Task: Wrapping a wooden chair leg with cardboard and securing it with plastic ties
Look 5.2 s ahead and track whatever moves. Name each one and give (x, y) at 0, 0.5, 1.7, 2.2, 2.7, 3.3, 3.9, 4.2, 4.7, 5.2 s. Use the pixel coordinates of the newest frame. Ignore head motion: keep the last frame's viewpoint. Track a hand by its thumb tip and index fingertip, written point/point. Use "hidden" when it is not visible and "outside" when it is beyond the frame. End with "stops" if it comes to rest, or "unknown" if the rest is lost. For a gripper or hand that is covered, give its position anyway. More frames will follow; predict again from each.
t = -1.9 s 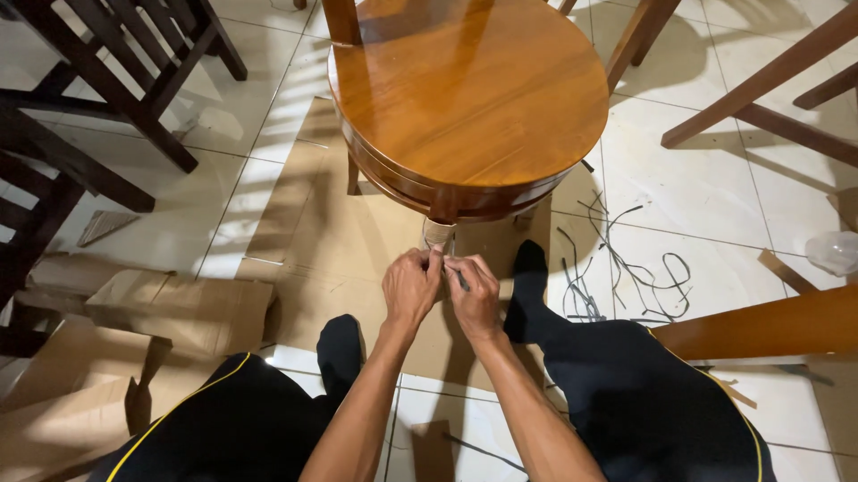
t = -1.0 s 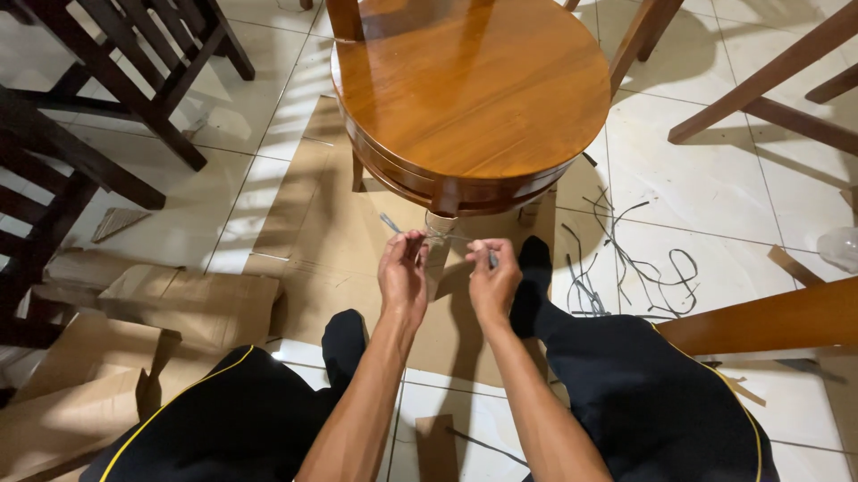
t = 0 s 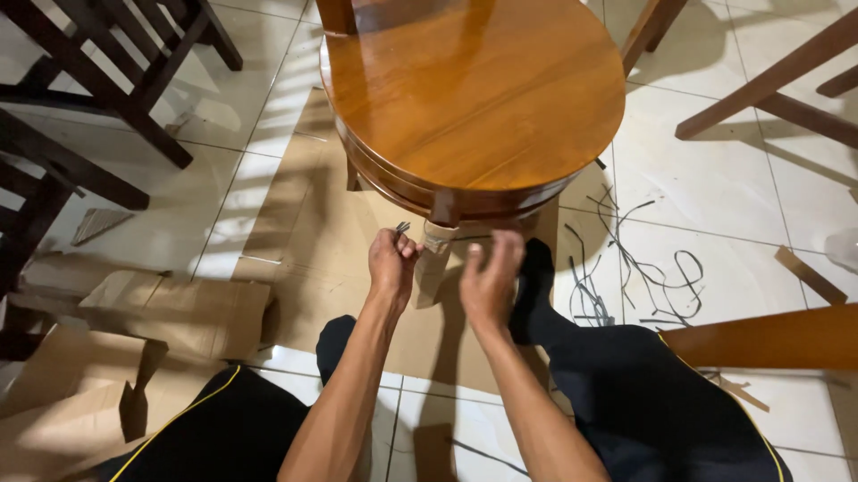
left hand: (394, 230)/(394, 239) (390, 231)/(393, 235) (439, 248)/(437, 251) (442, 248)/(439, 243) (438, 247)/(436, 244) (439, 250)/(435, 246) (441, 253)/(435, 247) (442, 255)/(434, 250) (445, 256)/(443, 249) (430, 245)/(428, 244)
right hand: (477, 247)/(492, 231) (454, 248)/(454, 254) (456, 249)/(455, 251) (451, 255)/(441, 260) (448, 259)/(450, 251) (450, 260)/(450, 253) (455, 255)/(449, 255) (456, 251)/(451, 253) (451, 247)/(455, 245) (465, 244)/(463, 245)

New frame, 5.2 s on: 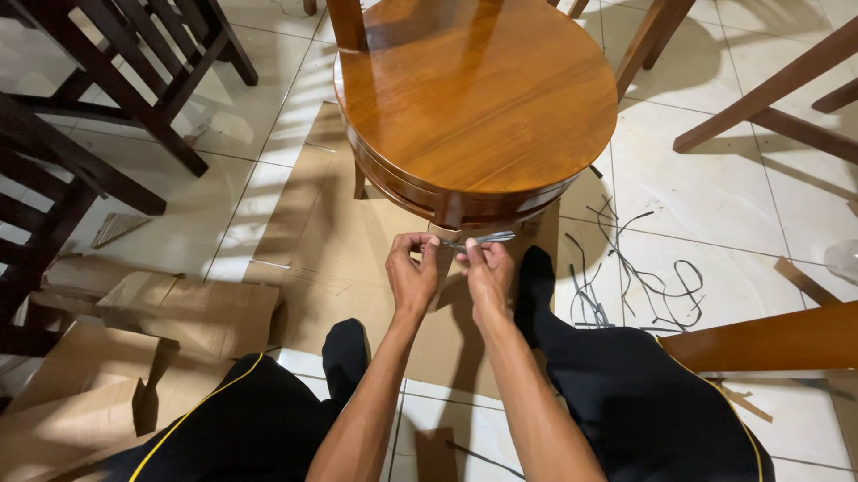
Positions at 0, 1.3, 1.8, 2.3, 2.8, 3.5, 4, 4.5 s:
right hand: (470, 243)/(469, 245) (415, 386)/(412, 388) (391, 402)/(385, 403) (524, 449)/(515, 438) (591, 388)/(591, 374) (532, 428)/(534, 422) (621, 329)/(622, 319) (595, 338)/(606, 339)

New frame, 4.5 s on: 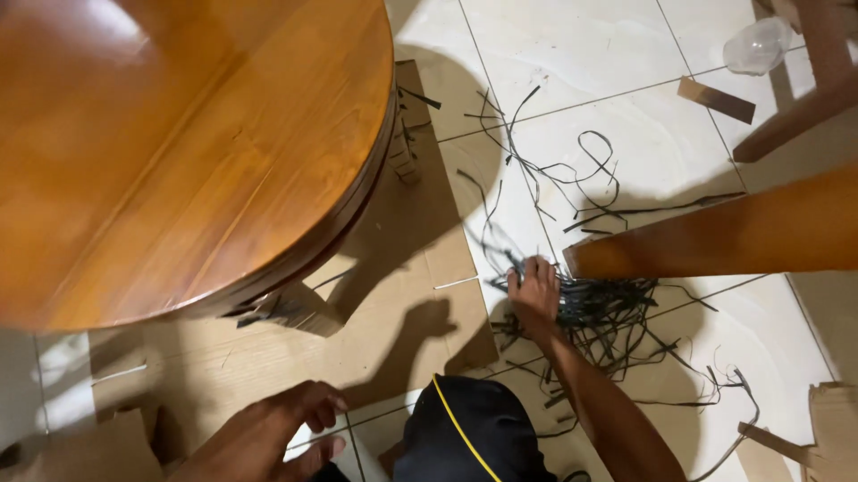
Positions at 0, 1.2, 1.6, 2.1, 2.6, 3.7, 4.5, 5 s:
gray plastic tie: (512, 261) (408, 410) (236, 398) (186, 373) (425, 158) (315, 276) (318, 270) (293, 287)
left hand: (333, 450)/(336, 415) (363, 444)/(345, 326) (202, 402)/(254, 369) outside/(66, 353) (101, 309)/(125, 301) (284, 316)/(252, 293) (280, 316)/(251, 300) (266, 313)/(261, 314)
right hand: (512, 270)/(525, 262) (377, 419)/(349, 416) (239, 414)/(249, 315) (274, 348)/(276, 368) (459, 188)/(453, 194) (325, 265)/(325, 252) (346, 250)/(339, 247) (323, 287)/(321, 281)

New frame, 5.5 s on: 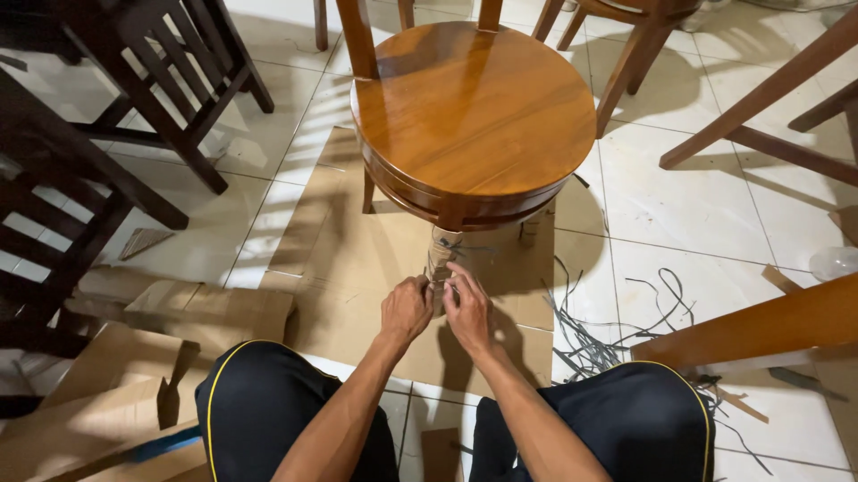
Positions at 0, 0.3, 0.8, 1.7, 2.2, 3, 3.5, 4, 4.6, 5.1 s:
gray plastic tie: (438, 277) (440, 285) (431, 277) (441, 277) (438, 276) (448, 276) (444, 276) (461, 277) (444, 271) (437, 271)
left hand: (429, 288)/(427, 291) (433, 303)/(434, 300) (448, 301)/(451, 302) (441, 279)/(435, 282) (428, 271)/(434, 275) (407, 260)/(418, 267) (406, 263)/(416, 267) (408, 267)/(417, 270) (414, 264)/(425, 272) (437, 273)/(444, 277)
right hand: (448, 285)/(447, 283) (447, 281)/(445, 274) (438, 288)/(429, 276) (451, 289)/(441, 279) (460, 275)/(455, 273) (479, 274)/(479, 265) (460, 279)/(460, 276) (465, 275)/(464, 275) (449, 271)/(446, 270) (449, 278)/(441, 272)

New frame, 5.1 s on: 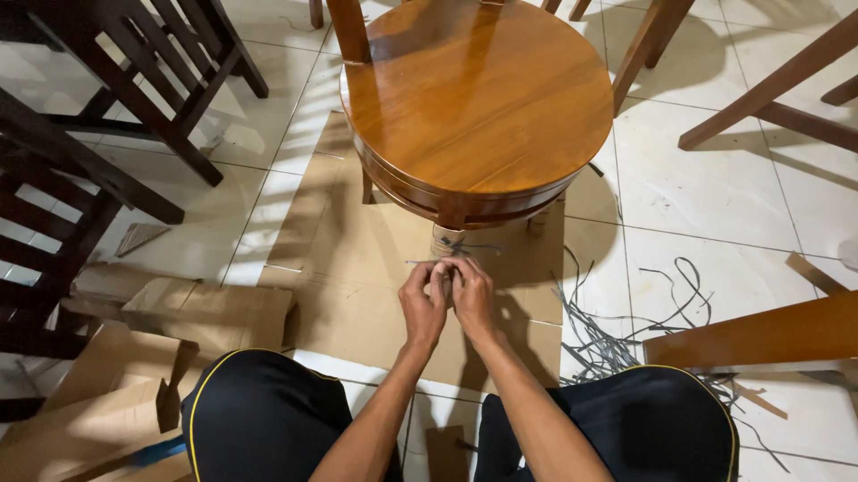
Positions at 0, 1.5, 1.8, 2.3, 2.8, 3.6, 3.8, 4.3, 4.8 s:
left hand: (437, 266)/(445, 270) (445, 273)/(445, 271) (445, 273)/(443, 270) (444, 267)/(442, 265) (443, 267)/(445, 263) (441, 269)/(443, 267) (441, 268)/(442, 266) (430, 265)/(429, 263) (400, 301)/(401, 308)
right hand: (451, 269)/(441, 262) (450, 271)/(449, 266) (449, 272)/(449, 268) (451, 283)/(444, 273) (452, 276)/(449, 265) (449, 271)/(448, 267) (448, 271)/(448, 268) (461, 269)/(463, 264) (452, 344)/(453, 356)

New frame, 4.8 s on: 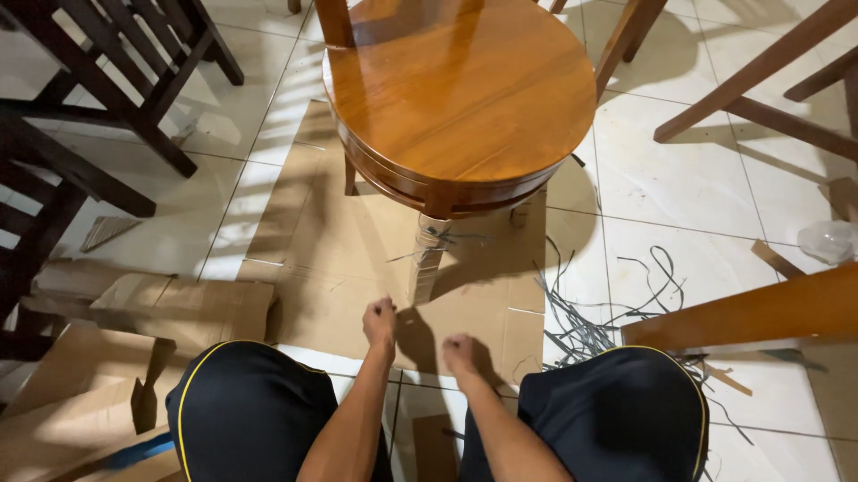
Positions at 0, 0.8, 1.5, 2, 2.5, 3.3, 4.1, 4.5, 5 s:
gray plastic tie: hidden hidden hidden hidden (681, 434) (594, 303) (507, 306) (445, 341) (465, 326)
left hand: (392, 298)/(393, 305) (537, 350)/(539, 339) (505, 312)/(496, 300) (506, 318)/(500, 308) (513, 319)/(507, 310) (551, 339)/(555, 315) (437, 252)/(444, 246) (398, 277)/(402, 267) (435, 278)/(416, 253)
right hand: (444, 340)/(444, 353) (609, 479)/(611, 470) (627, 463)/(631, 445) (637, 439)/(645, 427) (685, 446)/(693, 433) (631, 356)/(620, 349) (587, 364)/(576, 363) (490, 396)/(482, 393) (465, 342)/(458, 345)

